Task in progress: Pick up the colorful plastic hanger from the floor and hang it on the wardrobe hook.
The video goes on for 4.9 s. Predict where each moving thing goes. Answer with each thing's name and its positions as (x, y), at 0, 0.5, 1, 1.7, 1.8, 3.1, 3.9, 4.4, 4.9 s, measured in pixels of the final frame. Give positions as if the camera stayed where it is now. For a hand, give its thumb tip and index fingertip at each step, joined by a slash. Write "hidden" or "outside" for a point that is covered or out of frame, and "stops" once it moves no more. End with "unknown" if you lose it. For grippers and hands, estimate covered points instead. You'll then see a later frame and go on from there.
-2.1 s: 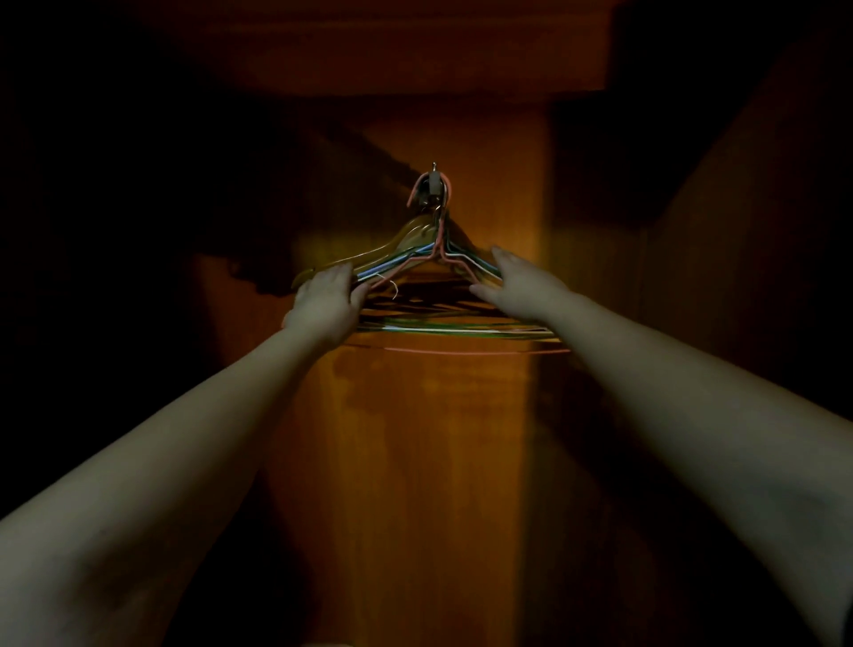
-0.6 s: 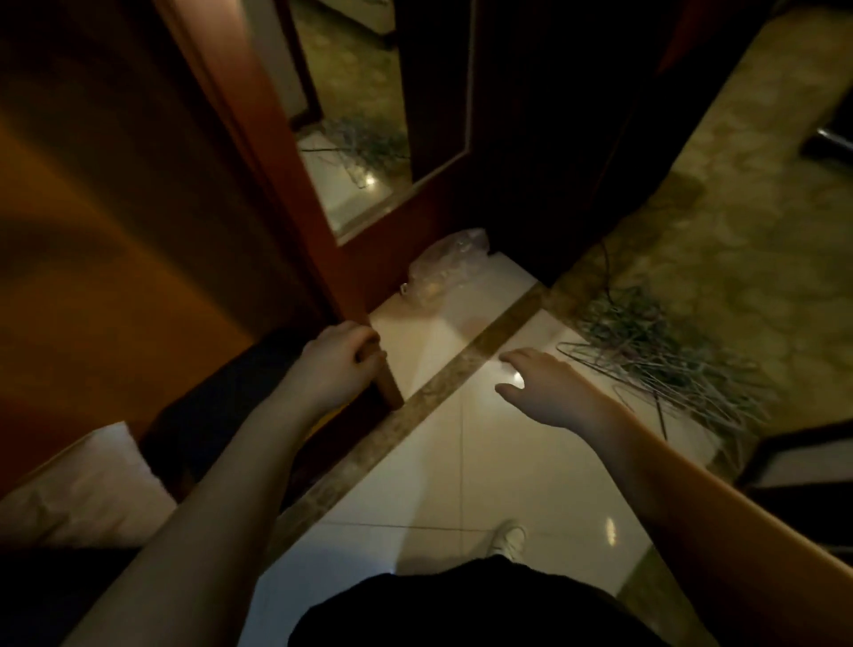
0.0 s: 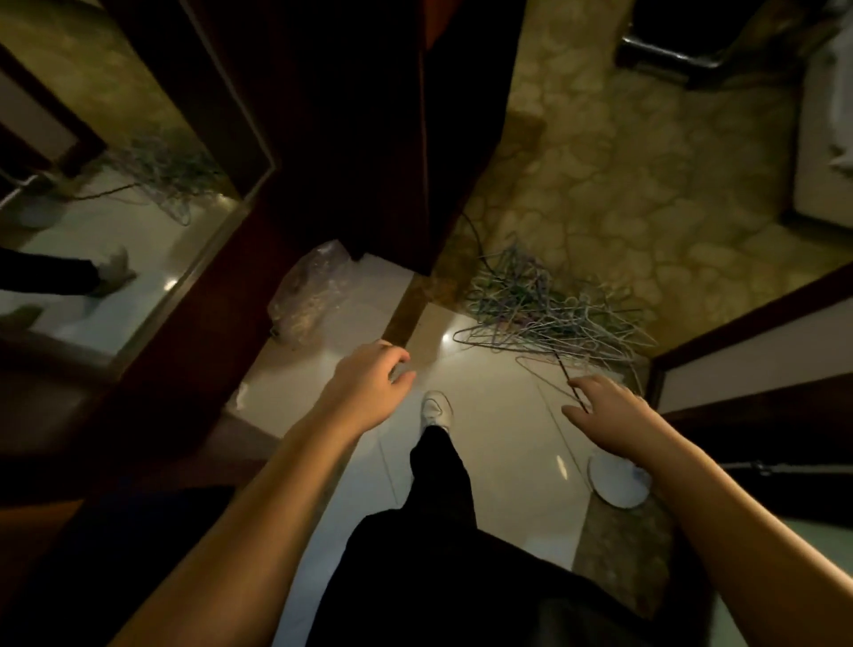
thin dark green wire hanger: hidden hidden hidden hidden hidden hidden (585, 255) (600, 272) (586, 268)
pale pink hanger: hidden hidden hidden (530, 294) (531, 296) (537, 299) (550, 271) (552, 265) (545, 268)
purple hanger: hidden hidden (535, 281) (535, 281) (541, 283) (543, 285) (553, 255) (563, 252) (556, 255)
bunch of black and blue hangers: hidden hidden hidden (508, 307) (510, 307) (520, 308) (534, 269) (535, 263) (527, 266)
left hand: (412, 368)/(406, 354) (496, 254)/(492, 258) (515, 289)/(511, 294) (528, 308)/(517, 292) (530, 307)/(520, 295) (556, 298)/(554, 304) (567, 272)/(557, 277) (564, 268)/(555, 274) (561, 274)/(550, 277)
right hand: (560, 405)/(566, 378) (603, 314)/(607, 313) (580, 334)/(583, 334) (560, 323)/(579, 315) (559, 318)/(581, 313) (563, 299)/(566, 297) (578, 297)/(588, 297) (575, 301)/(578, 302) (578, 296)/(574, 301)

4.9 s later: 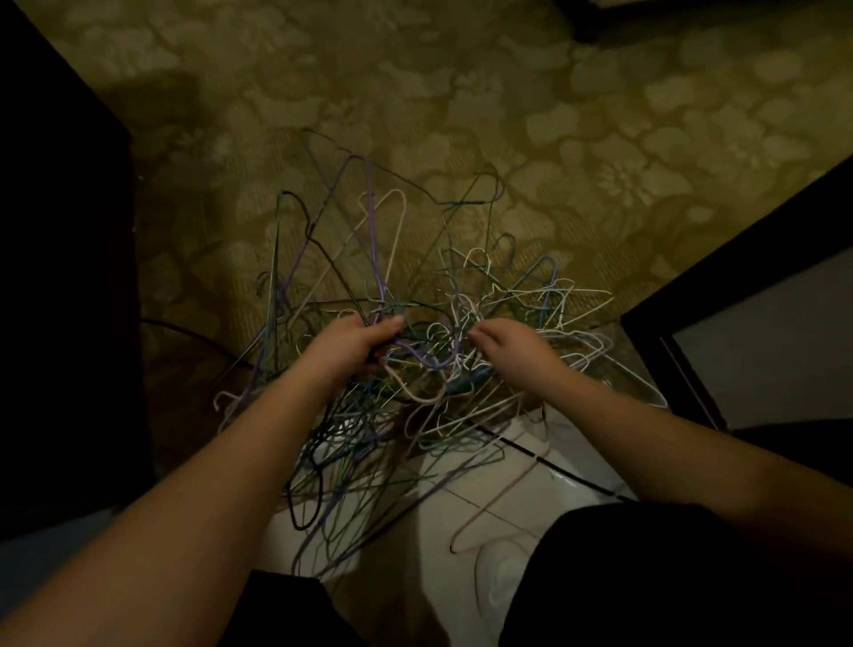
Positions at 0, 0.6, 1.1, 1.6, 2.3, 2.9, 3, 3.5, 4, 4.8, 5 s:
thin dark green wire hanger: (446, 267) (379, 214) (385, 114) hidden hidden hidden hidden hidden hidden hidden hidden
pale pink hanger: (360, 327) (315, 297) (265, 223) hidden hidden hidden hidden hidden hidden hidden hidden
purple hanger: (346, 340) (275, 315) hidden hidden hidden hidden hidden hidden hidden hidden hidden
teal green wire hanger: hidden (273, 326) (195, 219) hidden hidden hidden hidden hidden hidden hidden hidden
bunch of black and blue hangers: (313, 360) (273, 346) (200, 315) hidden hidden hidden hidden hidden hidden hidden hidden
left hand: (405, 318)/(387, 342) (353, 278)/(344, 302) (301, 200)/(304, 236) unknown
right hand: (471, 330)/(467, 340) (470, 356)/(470, 362) (419, 239)/(396, 280) unknown

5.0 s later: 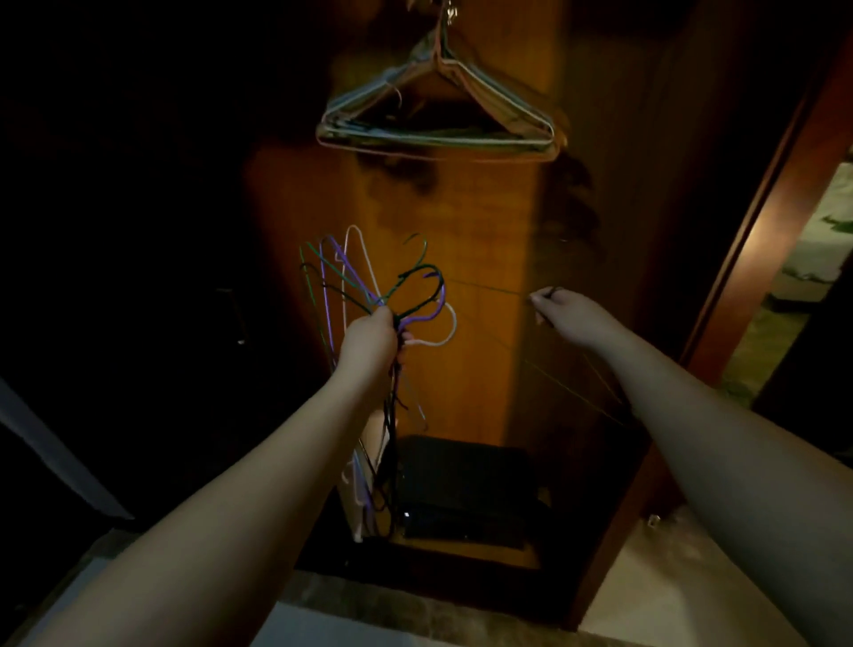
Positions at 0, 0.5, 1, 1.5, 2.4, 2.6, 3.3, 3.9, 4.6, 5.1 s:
thin dark green wire hanger: (533, 331) (496, 212) (464, 97) (441, 54) (436, 87) (436, 88) hidden hidden hidden hidden
pale pink hanger: (367, 354) (359, 242) (334, 181) (305, 165) (306, 176) (309, 180) (331, 231) (358, 275) (405, 256) (457, 261)
purple hanger: (357, 360) (349, 236) (329, 181) (296, 159) (294, 164) (297, 171) (323, 231) (348, 290) (343, 333) (352, 339)
teal green wire hanger: (346, 360) (340, 237) (313, 175) (288, 158) (287, 164) (290, 171) (313, 230) (343, 290) (340, 328) (347, 338)
bunch of black and blue hangers: (363, 387) (364, 265) (349, 204) (321, 188) (318, 192) (321, 198) (323, 254) (339, 308) (337, 328) (343, 338)
left hand: (385, 312)/(408, 329) (369, 197)/(389, 207) (350, 131)/(369, 140) (319, 112)/(339, 124) (320, 124)/(338, 132) (324, 129)/(341, 138) (344, 209)/(357, 211) (367, 267)/(381, 277) (353, 280)/(366, 282) (363, 303)/(379, 304)
right hand: (536, 294)/(534, 322) (503, 160)/(497, 178) (469, 44)/(465, 68) outside/(451, 3) (438, 28)/(445, 51) (437, 30)/(447, 56) (382, 190)/(379, 208) (363, 254)/(361, 255) (432, 222)/(423, 227) (462, 206)/(453, 208)

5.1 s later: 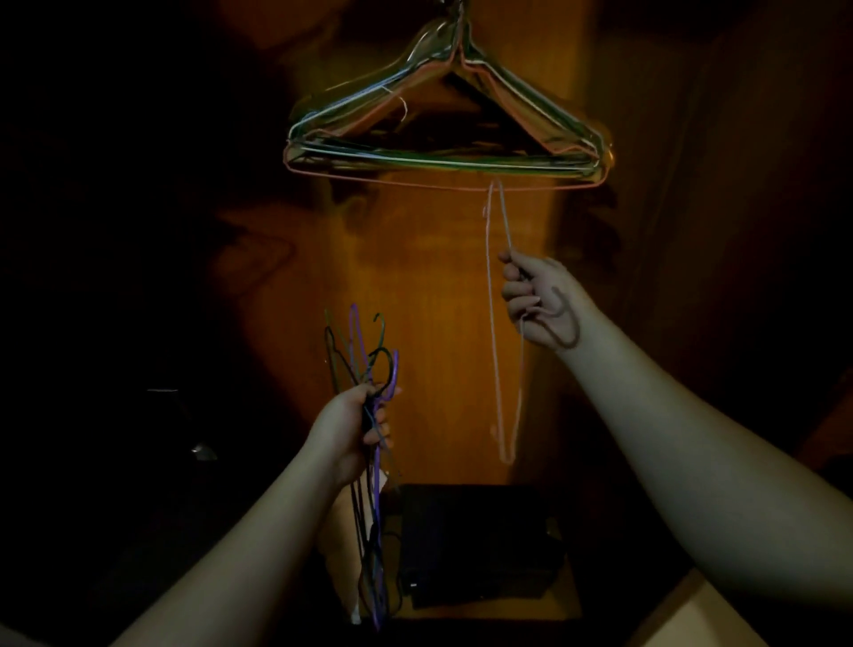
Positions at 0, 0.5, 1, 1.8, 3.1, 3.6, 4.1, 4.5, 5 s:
pale pink hanger: (507, 327) (486, 413) (469, 390) (508, 200) (454, 118) (449, 119) (453, 113) stops
purple hanger: (371, 447) (421, 463) (420, 446) (378, 326) (327, 257) (322, 261) (321, 292) (347, 353) (412, 407)
teal green wire hanger: (363, 447) (416, 463) (412, 452) (360, 326) (312, 258) (307, 261) (306, 293) (330, 355) (385, 388)
bunch of black and blue hangers: (357, 447) (399, 455) (397, 438) (369, 322) (327, 253) (322, 258) (321, 292) (342, 358) (381, 395)
left hand: (379, 391)/(401, 390) (431, 392)/(452, 393) (422, 373)/(435, 377) (374, 245)/(388, 248) (320, 158)/(339, 165) (318, 166)/(335, 171) (333, 204)/(351, 212) (359, 283)/(383, 284) (400, 330)/(429, 340)
right hand: (507, 252)/(499, 258) (463, 321)/(455, 324) (486, 334)/(469, 327) (526, 109)/(522, 146) (467, 7)/(470, 36) (459, 5)/(478, 35) (453, 37)/(465, 41) (417, 305)/(411, 319) (417, 377)/(409, 368)

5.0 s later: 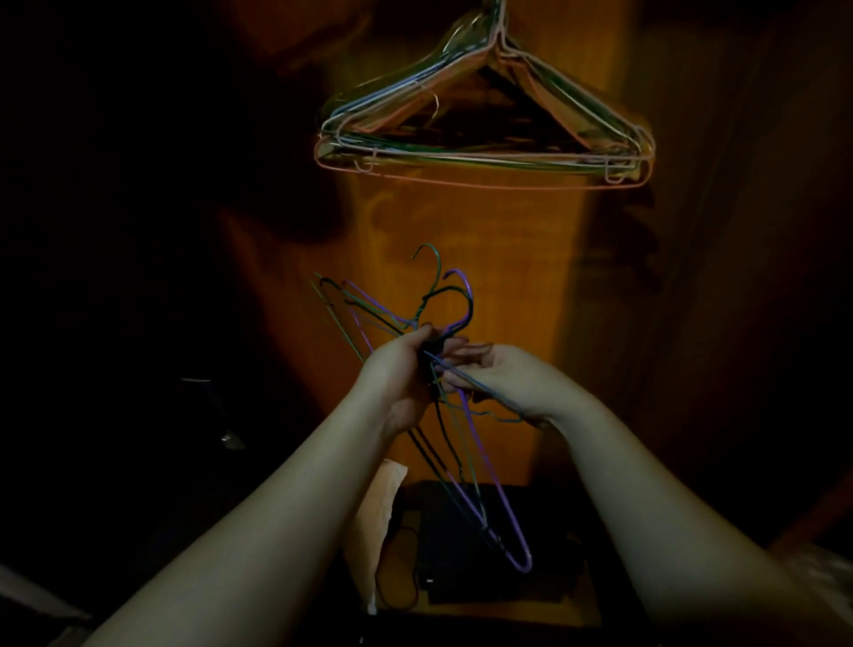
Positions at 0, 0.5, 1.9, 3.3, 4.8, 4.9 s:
purple hanger: (437, 407) (471, 391) (519, 311) (514, 107) (484, 120) (485, 122)
teal green wire hanger: (411, 387) (430, 403) (393, 387) (362, 229) (371, 246) (372, 247)
bunch of black and blue hangers: (407, 394) (408, 402) (380, 373) (347, 228) (353, 238) (354, 240)
left hand: (427, 329)/(455, 340) (438, 339)/(459, 348) (414, 326)/(432, 336) (393, 124)/(403, 129) (395, 135)/(410, 143) (396, 132)/(411, 140)
right hand: (443, 377)/(436, 367) (488, 338)/(479, 336) (532, 270)/(531, 278) outside/(547, 17) (494, 16)/(517, 41) (492, 17)/(518, 42)

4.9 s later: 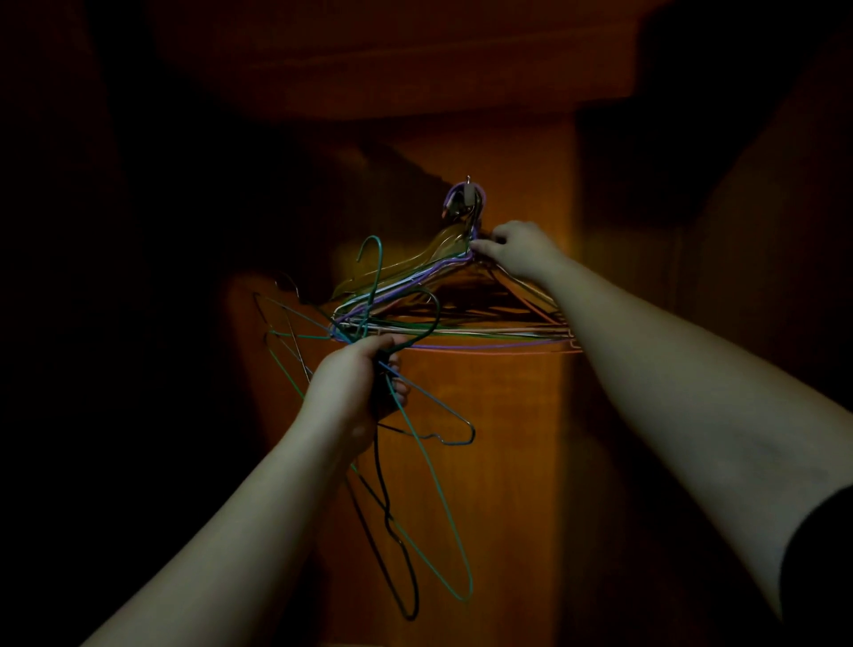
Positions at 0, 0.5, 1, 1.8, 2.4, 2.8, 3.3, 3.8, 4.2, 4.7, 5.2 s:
teal green wire hanger: (376, 430) (374, 440) (396, 507) (452, 585) (452, 569) (459, 578) (473, 580) (508, 481) (509, 390) (484, 283) (468, 292)
bunch of black and blue hangers: (360, 424) (359, 436) (369, 486) (391, 562) (405, 593) (410, 641) (372, 640) (352, 539) (354, 445) (338, 378) (336, 388)
left hand: (398, 335)/(410, 341) (398, 349)/(406, 358) (404, 420)/(424, 427) (424, 509)/(446, 531) (438, 562)/(457, 585) (436, 630)/(453, 640) (395, 605)/(408, 615) (364, 463)/(390, 488) (378, 350)/(402, 378) (371, 281)/(399, 311) (366, 282)/(396, 316)
right hand: (469, 242)/(490, 257) (486, 233)/(496, 231) (450, 453)/(445, 468) (456, 529)/(448, 537) (468, 527)/(456, 531) (464, 529)/(451, 527) (483, 516)/(485, 512) (508, 430)/(512, 449) (509, 313)/(504, 332) (498, 207)/(491, 229) (482, 232)/(480, 257)

